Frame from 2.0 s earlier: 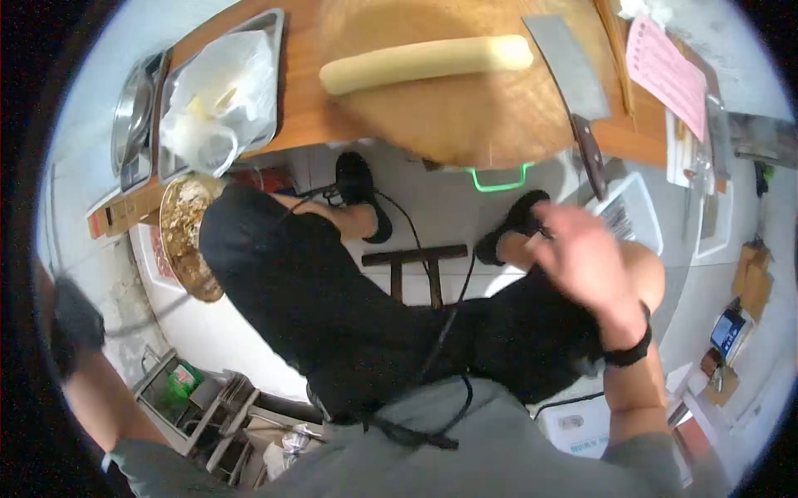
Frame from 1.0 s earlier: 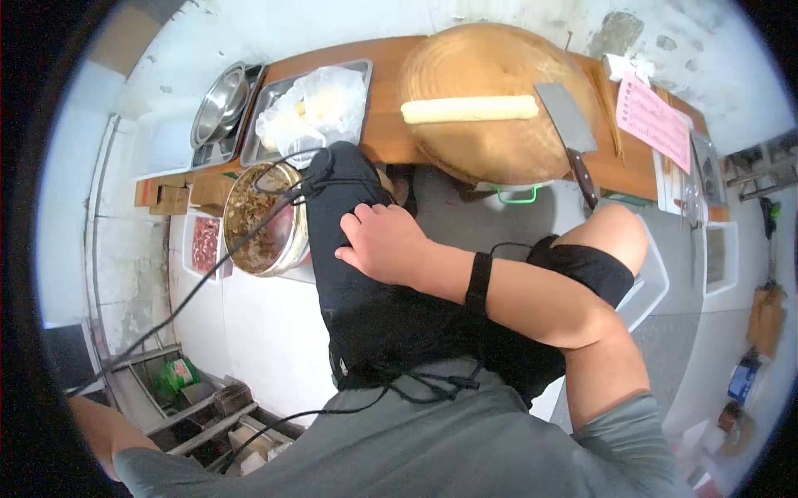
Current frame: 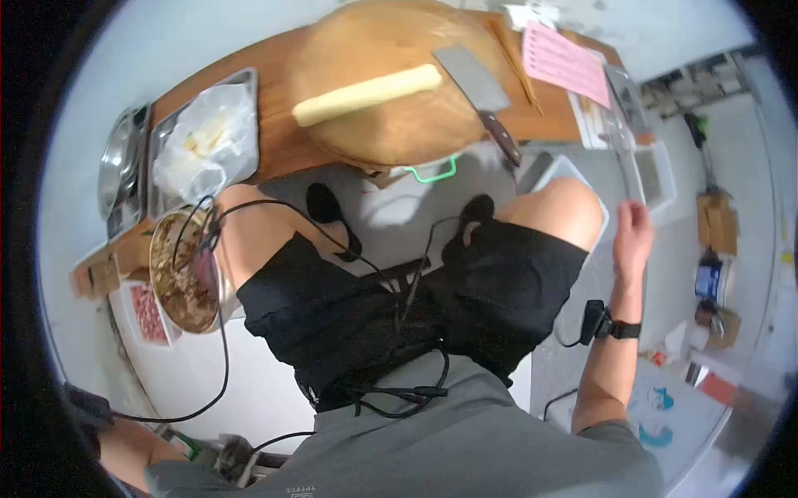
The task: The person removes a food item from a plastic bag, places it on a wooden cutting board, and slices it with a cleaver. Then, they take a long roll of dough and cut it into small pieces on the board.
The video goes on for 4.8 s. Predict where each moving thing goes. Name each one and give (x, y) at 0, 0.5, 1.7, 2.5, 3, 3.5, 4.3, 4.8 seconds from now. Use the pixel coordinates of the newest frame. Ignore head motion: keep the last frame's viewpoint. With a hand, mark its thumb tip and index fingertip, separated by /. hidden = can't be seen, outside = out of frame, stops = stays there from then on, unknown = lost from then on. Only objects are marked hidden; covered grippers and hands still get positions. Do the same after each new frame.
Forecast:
right hand: (605, 219)/(607, 216) (528, 301)/(522, 297) (660, 263)/(656, 266) (399, 287)/(393, 235) (272, 281)/(277, 272) (452, 274)/(459, 242) (533, 345)/(537, 326) (490, 131)/(503, 114)

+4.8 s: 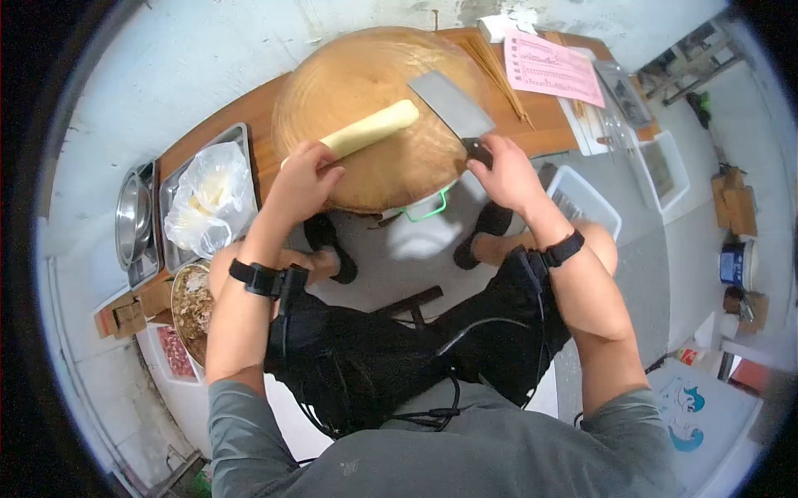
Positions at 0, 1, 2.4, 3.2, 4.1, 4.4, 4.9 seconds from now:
long pale yellow dough roll: (355, 134) (349, 150) stops
cleaver with dark wooden handle: (459, 117) (444, 133) (441, 140) (425, 141) (424, 133) (423, 133) (428, 139)
left hand: (339, 172)/(333, 161) (387, 153)/(387, 122) (407, 131)/(400, 118) (409, 127)/(414, 114) (410, 121)/(416, 112) stops
right hand: (472, 161)/(485, 140) (465, 169)/(467, 153) (461, 181)/(467, 161) (452, 186)/(460, 168) (450, 174)/(463, 173) (449, 172)/(461, 172) (453, 179)/(467, 176)

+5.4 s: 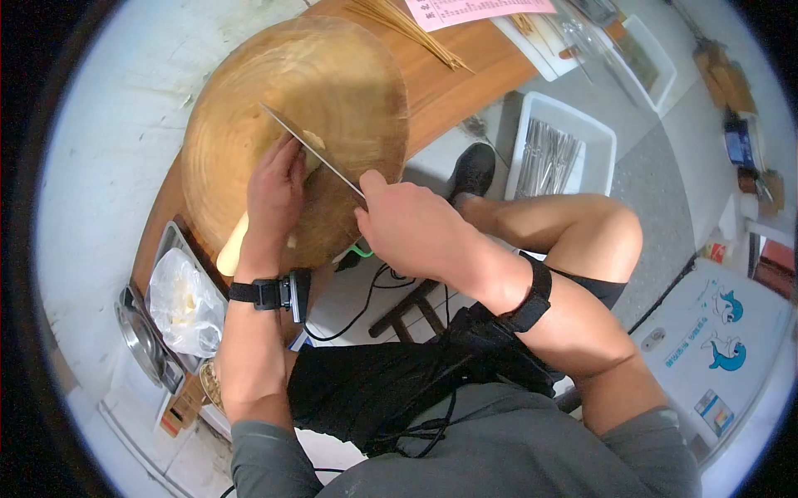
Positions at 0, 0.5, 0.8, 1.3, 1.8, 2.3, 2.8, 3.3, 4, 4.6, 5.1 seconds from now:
cleaver with dark wooden handle: (324, 161) (322, 156) (321, 154) (337, 160) (323, 183) (327, 184) (329, 184) (326, 179) (320, 168) (325, 171) (316, 192)
right hand: (364, 213)/(383, 202) (359, 206)/(377, 197) (356, 202)/(373, 192) (370, 204)/(385, 193) (370, 240)/(387, 226) (371, 245)/(389, 233) (372, 246)/(392, 233) (370, 236)/(388, 226) (365, 224)/(382, 213) (358, 223)/(377, 210) (363, 252)/(385, 240)

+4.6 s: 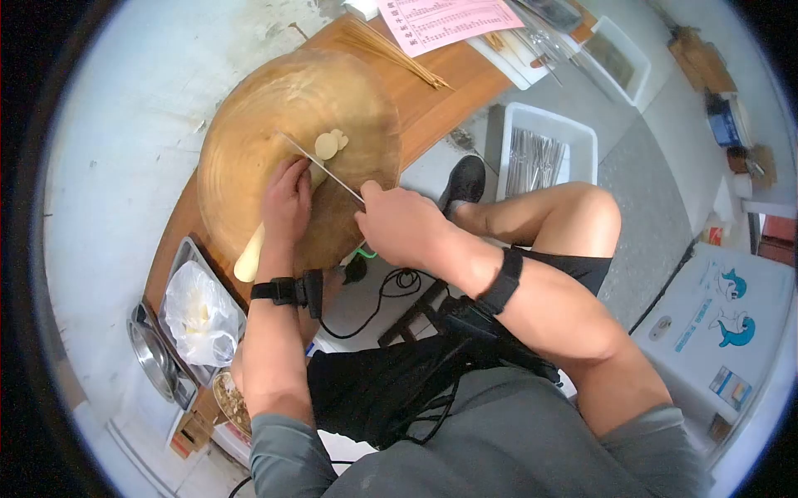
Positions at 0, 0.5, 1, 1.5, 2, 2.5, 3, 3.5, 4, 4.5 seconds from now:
cleaver with dark wooden handle: (333, 176) (327, 190) (330, 191) (330, 185) (327, 180) (329, 178) (331, 180) (324, 195) stops
right hand: (362, 217)/(378, 207) (367, 239)/(385, 229) (373, 242)/(390, 232) (369, 231)/(382, 223) (364, 223)/(376, 216) (361, 217)/(375, 209) (363, 225)/(383, 216) (364, 242)/(382, 233) stops

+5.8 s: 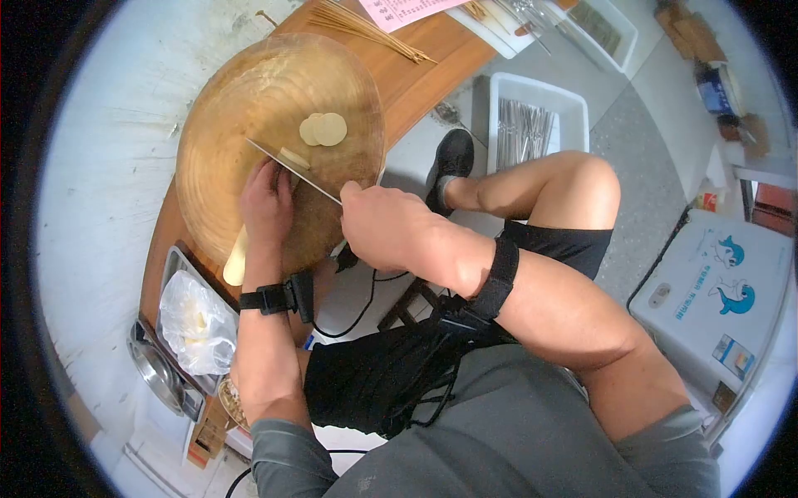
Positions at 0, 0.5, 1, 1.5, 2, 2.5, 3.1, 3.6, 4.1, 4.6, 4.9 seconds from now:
cleaver with dark wooden handle: (307, 179) (322, 182) (324, 162) (337, 146) (304, 196) (304, 202) (306, 194) (304, 189) (313, 177) (325, 163) (301, 206)
right hand: (353, 221)/(365, 212) (351, 216)/(364, 204) (346, 193)/(357, 204) (364, 169)/(363, 188) (348, 241)/(368, 229) (347, 248)/(367, 236) (347, 240)/(363, 229) (346, 232)/(359, 221) (336, 218)/(354, 217) (342, 200)/(353, 211) (339, 246)/(357, 231)

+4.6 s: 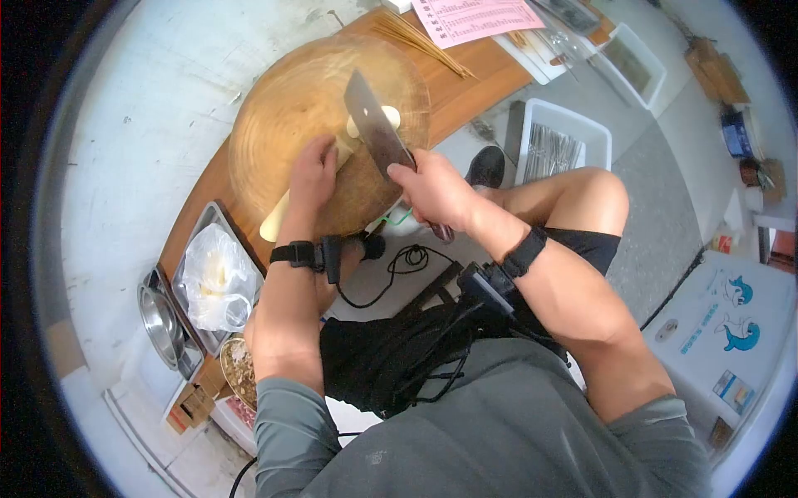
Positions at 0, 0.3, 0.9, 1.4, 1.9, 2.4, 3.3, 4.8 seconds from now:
cleaver with dark wooden handle: (383, 137) (357, 167) (356, 168) (357, 165) (357, 162) (368, 151) (349, 171) (352, 168)
right hand: (392, 169)/(399, 182) (383, 206)/(399, 198) (382, 213)/(397, 205) (384, 208)/(397, 202) (382, 203)/(394, 198) (376, 186)/(390, 192) (378, 214)/(394, 206) (378, 209)/(392, 203)

